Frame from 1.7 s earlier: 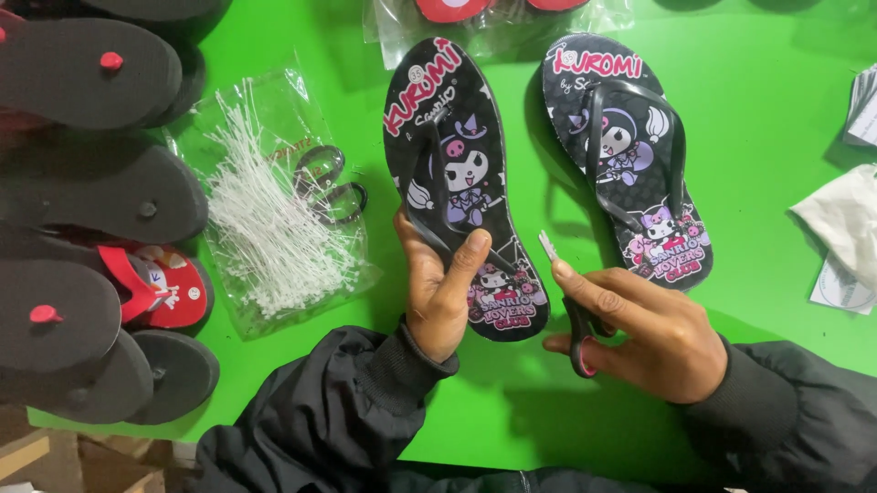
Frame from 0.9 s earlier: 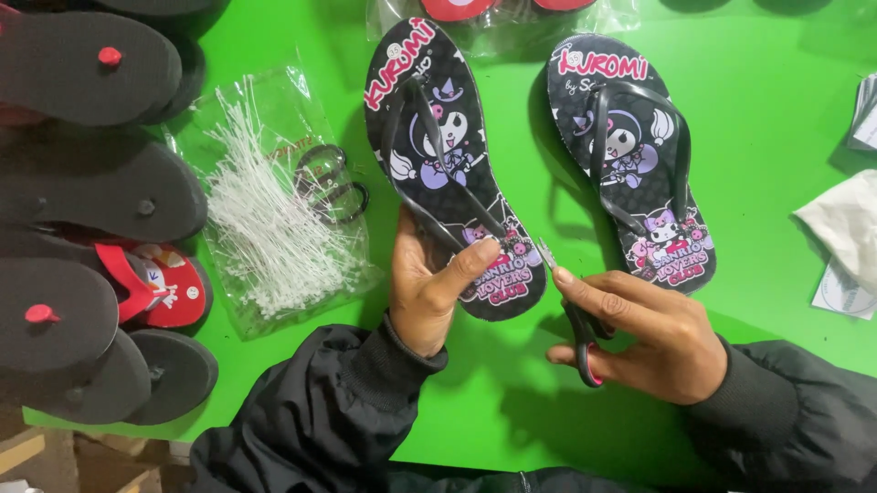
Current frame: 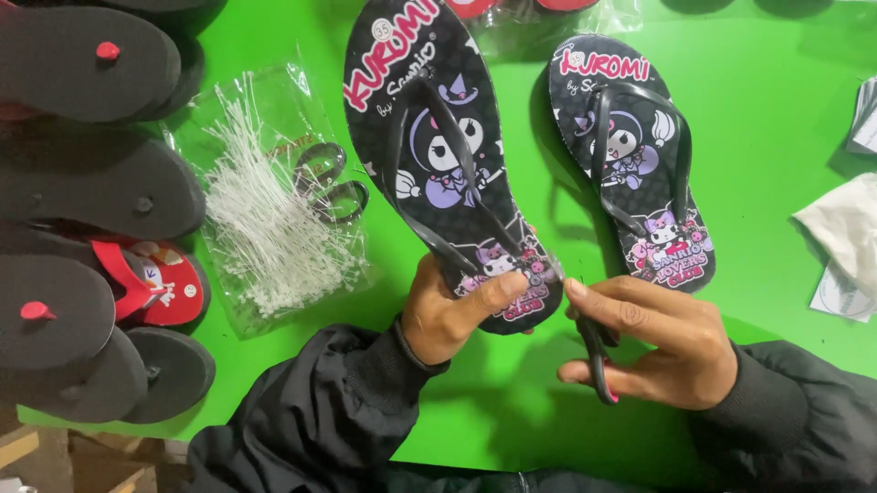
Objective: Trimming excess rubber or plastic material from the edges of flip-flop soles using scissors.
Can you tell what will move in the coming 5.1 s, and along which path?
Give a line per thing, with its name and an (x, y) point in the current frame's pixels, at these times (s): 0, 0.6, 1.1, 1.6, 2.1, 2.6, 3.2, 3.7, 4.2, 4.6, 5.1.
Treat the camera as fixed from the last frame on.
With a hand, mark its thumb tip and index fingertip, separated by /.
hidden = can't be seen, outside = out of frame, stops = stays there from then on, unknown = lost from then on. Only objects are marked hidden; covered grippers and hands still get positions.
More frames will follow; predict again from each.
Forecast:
black Kuromi flip-flop: (449, 164) (460, 167) (466, 168) (469, 169) (411, 164) (412, 163) (428, 162) (434, 164) (413, 166) (403, 173) (409, 174)
left hand: (524, 278)/(529, 257) (530, 291)/(532, 268) (532, 296)/(530, 262) (534, 294)/(540, 269) (508, 262)/(504, 221) (519, 275)/(508, 230) (522, 276)/(518, 239) (527, 284)/(522, 244) (505, 264)/(505, 212) (520, 274)/(501, 219) (511, 264)/(503, 217)
right hand: (565, 385)/(570, 286) (565, 373)/(568, 303) (569, 371)/(571, 301) (568, 370)/(570, 298) (563, 366)/(567, 289) (563, 355)/(568, 291) (569, 363)/(568, 295) (569, 376)/(570, 297) (564, 367)/(565, 289) (558, 360)/(568, 287) (564, 352)/(569, 282)

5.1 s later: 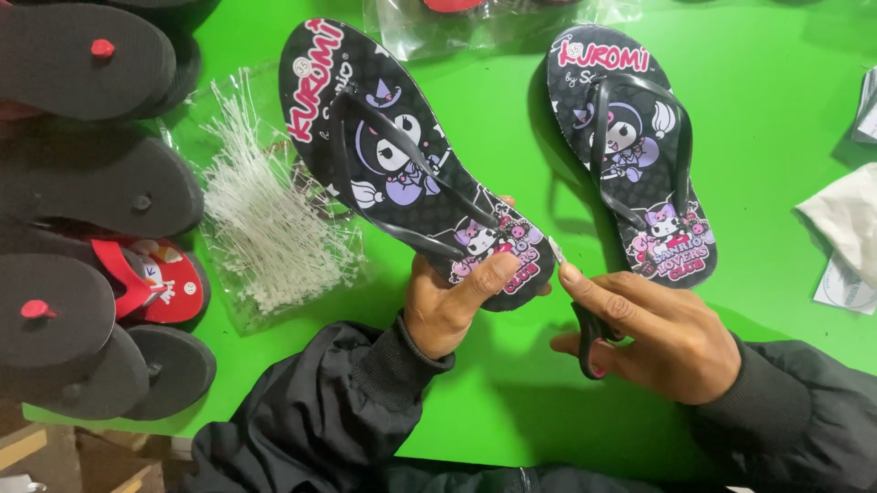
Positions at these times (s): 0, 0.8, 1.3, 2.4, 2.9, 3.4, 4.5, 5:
black Kuromi flip-flop: (406, 170) (411, 181) (436, 164) (416, 162) (422, 154) (431, 151) (437, 150) (454, 148)
scissors with black and red handles: (582, 311) (560, 331) (559, 336) (570, 334) (571, 335) (572, 336) (577, 329) (577, 331)
left hand: (510, 260)/(501, 212) (459, 252)/(456, 173) (416, 250)/(485, 229) (491, 259)/(483, 204) (506, 269)/(490, 216) (516, 272)/(490, 215) (533, 294)/(512, 217) (545, 309)/(516, 209)
right hand: (564, 348)/(568, 278) (567, 356)/(549, 302) (555, 359)/(544, 308) (563, 350)/(561, 303) (566, 355)/(563, 303) (563, 360)/(563, 303) (570, 345)/(569, 294) (571, 353)/(569, 298)

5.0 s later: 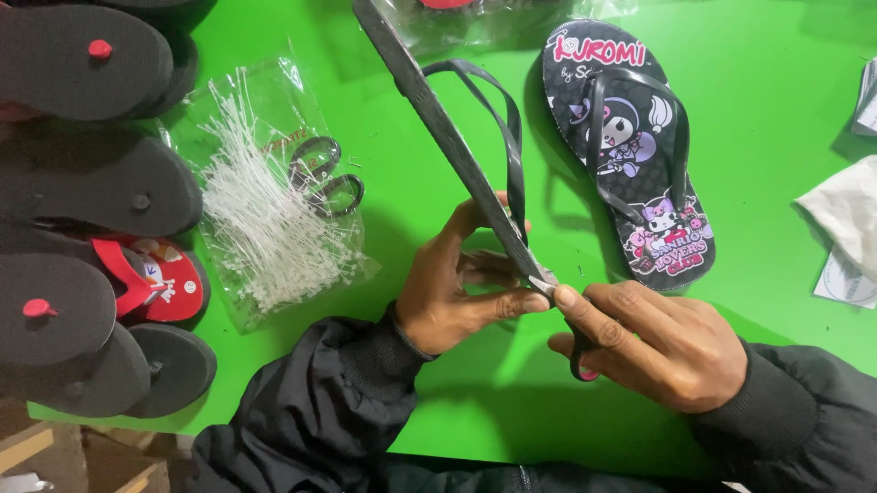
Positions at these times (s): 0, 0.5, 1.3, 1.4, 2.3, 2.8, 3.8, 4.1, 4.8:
black Kuromi flip-flop: (449, 145) (453, 145) (457, 149) (458, 148) (390, 170) (410, 138) (431, 139) (427, 137) (437, 140)
scissors with black and red handles: (574, 327) (575, 328) (576, 325) (577, 325) (586, 301) (588, 286) (586, 300) stops
left hand: (542, 305)/(513, 206) (546, 306)/(517, 208) (551, 309)/(520, 214) (551, 308)/(521, 216) (514, 256)/(507, 241) (495, 249)/(482, 201) (501, 251)/(500, 203) (497, 248)/(494, 203) (500, 253)/(501, 204)
right hand: (568, 349)/(565, 293) (559, 348)/(566, 293) (571, 341)/(567, 290) (562, 343)/(568, 291) (563, 332)/(576, 266) (583, 307)/(577, 250) (573, 324)/(577, 266) (567, 331)/(575, 263) (574, 326)/(576, 265)

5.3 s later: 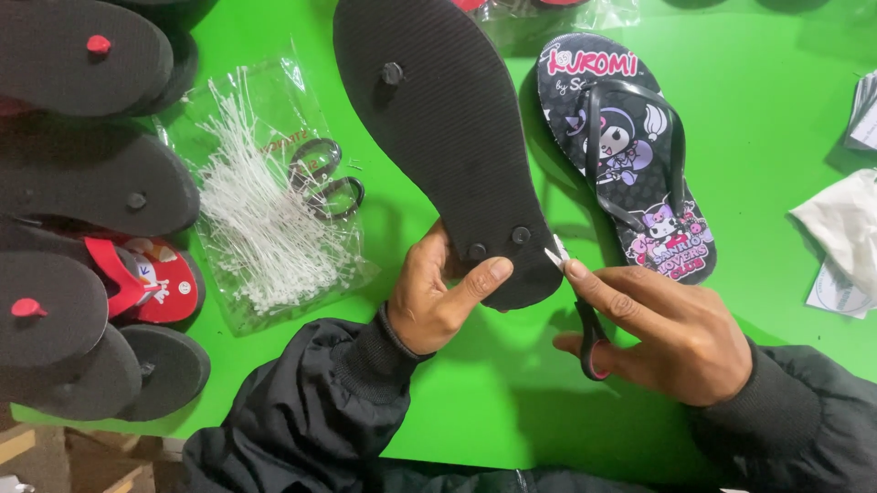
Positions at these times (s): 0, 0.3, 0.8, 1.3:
left hand: (506, 263)/(505, 217) (508, 266)/(511, 224) (504, 262)/(508, 221) (510, 267)/(515, 232)

